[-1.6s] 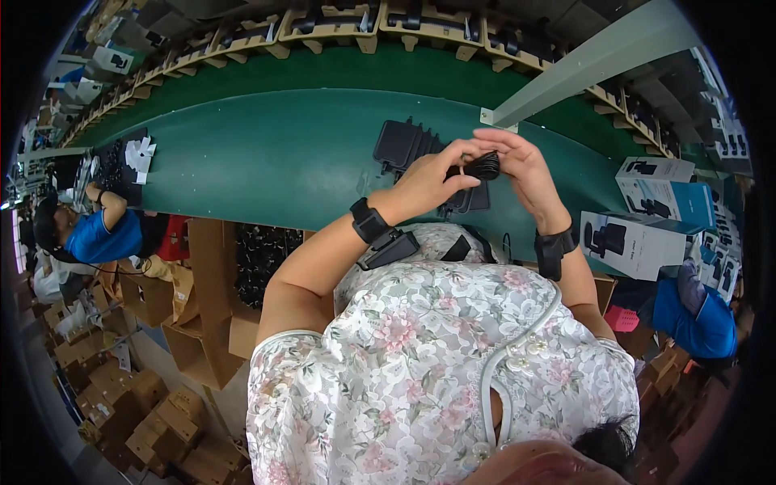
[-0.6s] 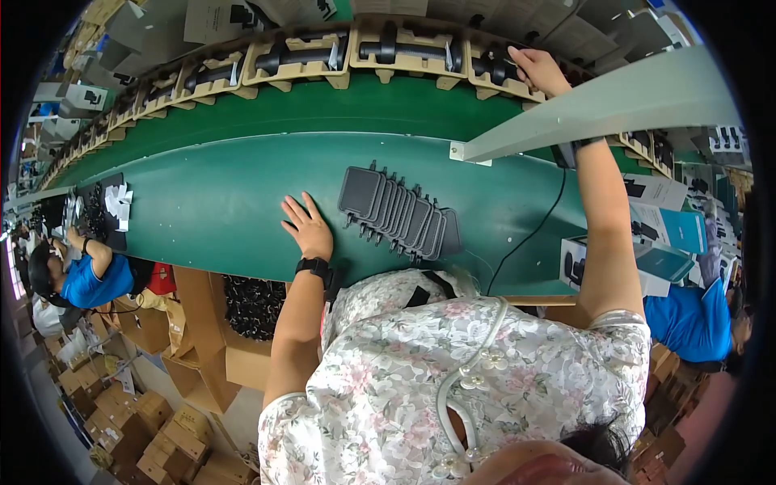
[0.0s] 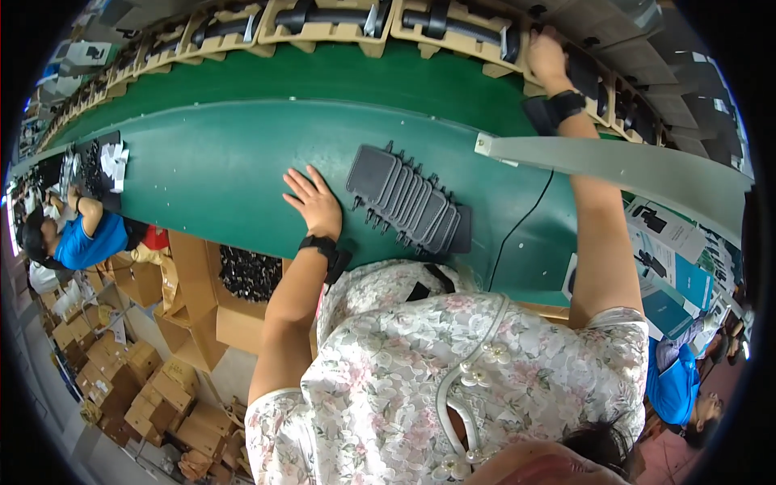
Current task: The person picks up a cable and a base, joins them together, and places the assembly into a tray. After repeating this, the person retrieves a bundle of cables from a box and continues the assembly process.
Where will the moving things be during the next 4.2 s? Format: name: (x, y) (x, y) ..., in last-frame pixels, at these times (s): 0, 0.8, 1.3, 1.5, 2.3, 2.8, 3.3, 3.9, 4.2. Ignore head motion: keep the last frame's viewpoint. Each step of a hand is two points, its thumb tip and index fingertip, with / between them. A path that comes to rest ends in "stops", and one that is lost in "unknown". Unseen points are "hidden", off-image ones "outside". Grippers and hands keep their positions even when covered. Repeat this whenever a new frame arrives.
flat black base: (370, 171) (371, 168) (374, 167) (450, 165) (578, 63) hidden hidden hidden hidden
left hand: (317, 193)/(307, 164) (382, 178)/(342, 147) (361, 160)/(355, 148) (415, 153)/(418, 147) (281, 219)/(277, 211) (289, 278)/(283, 278) (308, 241)/(312, 247) (258, 228)/(273, 229) (253, 218)/(268, 221)
right hand: (528, 30)/(542, 30) (579, 70)/(583, 61) (471, 188)/(472, 175) (457, 164)/(458, 149) (586, 62)/(594, 67) (535, 20)/(546, 12) (276, 214)/(270, 201) (249, 191)/(242, 164) (255, 195)/(245, 170)

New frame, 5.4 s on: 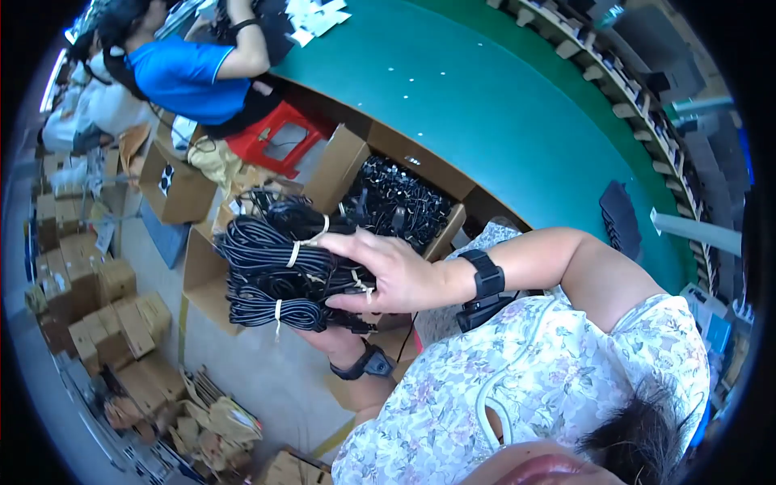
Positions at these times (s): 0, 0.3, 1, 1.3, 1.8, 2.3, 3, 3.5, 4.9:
bunch of black cables: (291, 267) (371, 141) (463, 116) (485, 119) stops
coiled black cable: hidden hidden (525, 97) (525, 97) (553, 104) (662, 135) (650, 232) hidden hidden
left hand: (284, 310)/(291, 264) (320, 202)/(328, 150) (437, 112)/(412, 86) (444, 120)/(433, 89) (479, 121)/(472, 78) (583, 136)/(581, 124) (613, 267)/(612, 269) (597, 223)/(600, 212) (534, 192)/(534, 183)
right hand: (340, 303)/(320, 239) (399, 210)/(417, 124) (481, 143)/(494, 126) (512, 141)/(516, 133) (528, 117)/(536, 113) (626, 150)/(625, 144) (606, 275)/(621, 243) (687, 243)/(686, 245) (662, 185)/(664, 187)

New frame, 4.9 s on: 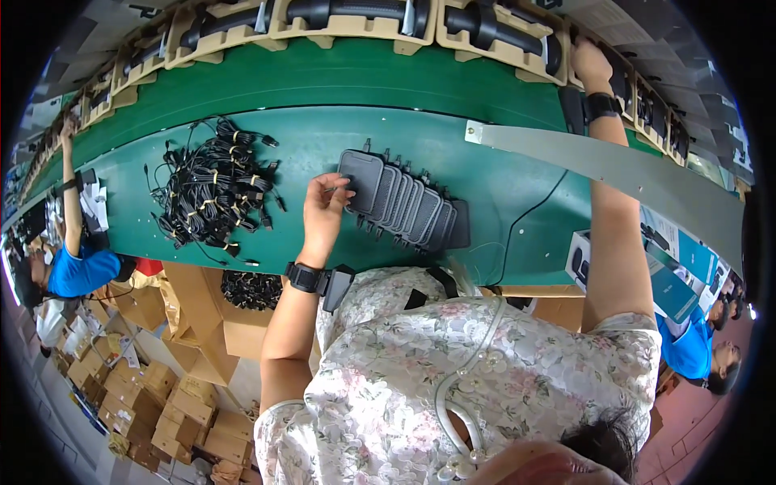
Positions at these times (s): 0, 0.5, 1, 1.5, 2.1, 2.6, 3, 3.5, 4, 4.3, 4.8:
flat black base: (360, 179) (349, 186) (348, 183) (466, 136) (548, 43) (571, 55) hidden hidden hidden hidden hidden
flat black base: hidden hidden hidden hidden (306, 216) (305, 223) (332, 228) stops
coiled black cable: hidden hidden hidden hidden hidden hidden hidden hidden (342, 151) (394, 146) (403, 161)
coiled black cable: hidden hidden hidden hidden hidden hidden hidden hidden hidden (359, 193) (385, 204)
left hand: (339, 191)/(335, 178) (345, 187)/(328, 169) (354, 187)/(349, 159) (408, 138)/(436, 116) (355, 191)/(369, 172) (315, 195)/(320, 180) (235, 133)/(235, 116) (251, 129)/(252, 118) (339, 168)/(336, 154) (359, 161)/(364, 149) (359, 165)/(370, 152)
right hand: (570, 39)/(576, 38) (574, 52)/(578, 45) (592, 77)/(596, 61) (543, 105)/(515, 78) (565, 57)/(565, 57) (573, 68)/(585, 71) (578, 137)/(588, 126) (440, 213)/(437, 195) (352, 170)/(350, 151) (396, 152)/(388, 151) (414, 180)/(417, 169)

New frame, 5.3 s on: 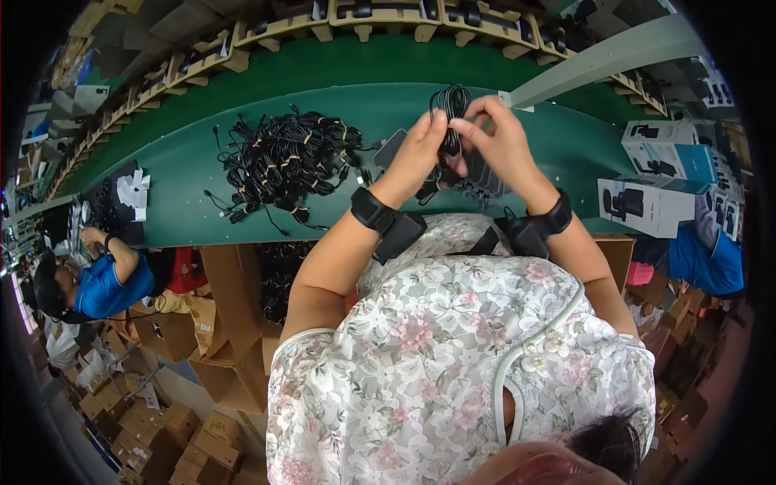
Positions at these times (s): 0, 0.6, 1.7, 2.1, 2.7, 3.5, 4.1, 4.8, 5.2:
coiled black cable: (452, 119) (589, 132) hidden hidden hidden hidden hidden hidden hidden
flat black base: (417, 149) (417, 149) (417, 149) (417, 149) (415, 181) (552, 47) (595, 67) (584, 36) hidden
left hand: (440, 118)/(457, 124) (463, 168)/(463, 156) (430, 181)/(432, 173) (410, 177)/(408, 163) (409, 174)/(395, 148) (526, 53)/(521, 56) outside (424, 11)/outside (319, 175)/(320, 159)
right hand: (459, 124)/(466, 103) (588, 137)/(591, 125) (588, 42)/(596, 44) (597, 47)/(602, 46) (593, 64)/(597, 53) (576, 75)/(559, 60) (613, 67)/(614, 61) (593, 36)/(598, 21) (620, 123)/(621, 118)

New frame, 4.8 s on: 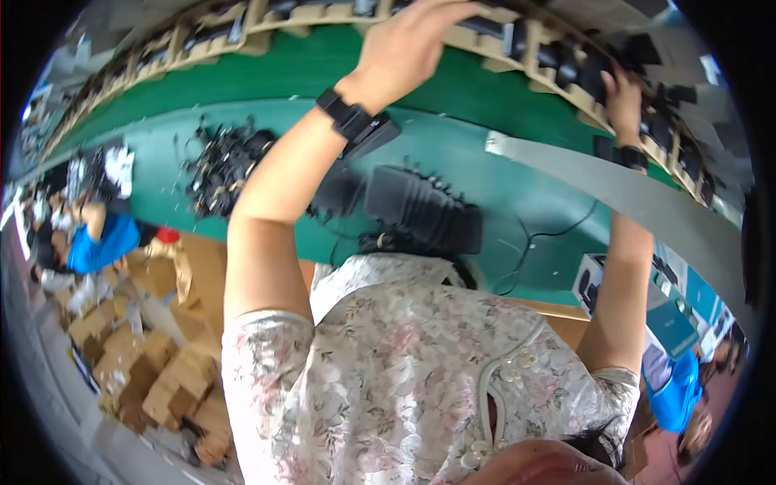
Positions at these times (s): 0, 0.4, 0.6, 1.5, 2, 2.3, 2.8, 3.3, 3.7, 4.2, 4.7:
coiled black cable: hidden hidden hidden (462, 139) (471, 180) (481, 211) (574, 141) (633, 93) (621, 103) hidden hidden
left hand: (441, 32)/(475, 16) (308, 173)/(311, 157) (292, 138)/(297, 121) (425, 167)/(423, 153) (468, 186)/(467, 179) (481, 224)/(486, 211) (448, 213)/(453, 198) (436, 216)/(439, 203) (436, 218)/(437, 210) (432, 217)/(435, 210) (402, 212)/(402, 205)
right hand: (609, 74)/(618, 61) (615, 161)/(617, 156) (592, 180)/(591, 176) (480, 149)/(487, 134) (465, 206)/(474, 193) (479, 238)/(482, 215) (623, 139)/(623, 128) (634, 80)/(635, 74) (628, 98)/(627, 96) (622, 70)/(624, 76) (620, 83)/(626, 81)

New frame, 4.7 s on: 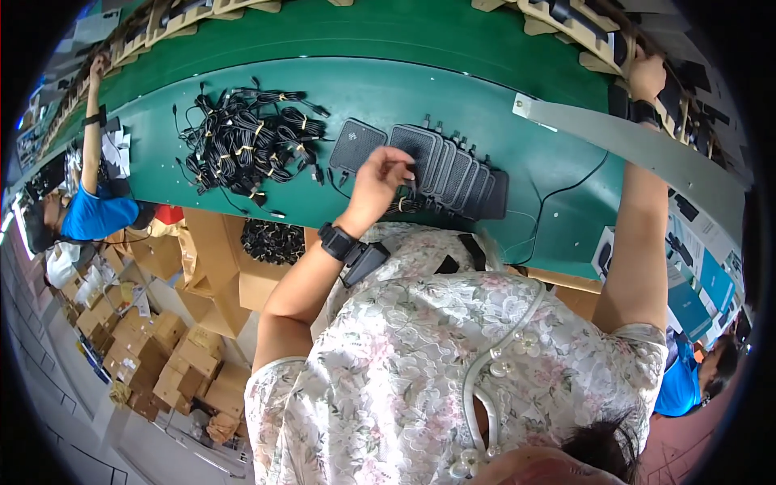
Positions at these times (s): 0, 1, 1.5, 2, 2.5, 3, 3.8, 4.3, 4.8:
flat black base: (356, 147) (507, 43) (622, 40) (620, 25) hidden hidden hidden hidden hidden
coiled black cable: hidden hidden hidden hidden (281, 96) (284, 92) (475, 130) (475, 160) (571, 145)
left hand: (405, 167)/(406, 159) (480, 51)/(464, 39) (454, 99)/(449, 82) (376, 154)/(380, 142) (347, 168)/(351, 155) (286, 94)/(285, 79) (461, 130)/(462, 103) (478, 138)/(481, 157) (464, 152)/(463, 139)
right hand: (638, 43)/(643, 42) (592, 64)/(567, 37) (630, 47)/(628, 50) (620, 34)/(630, 25) (614, 44)/(617, 30) (620, 45)/(634, 39) (489, 139)/(483, 120) (498, 145)/(500, 119) (577, 151)/(579, 147)

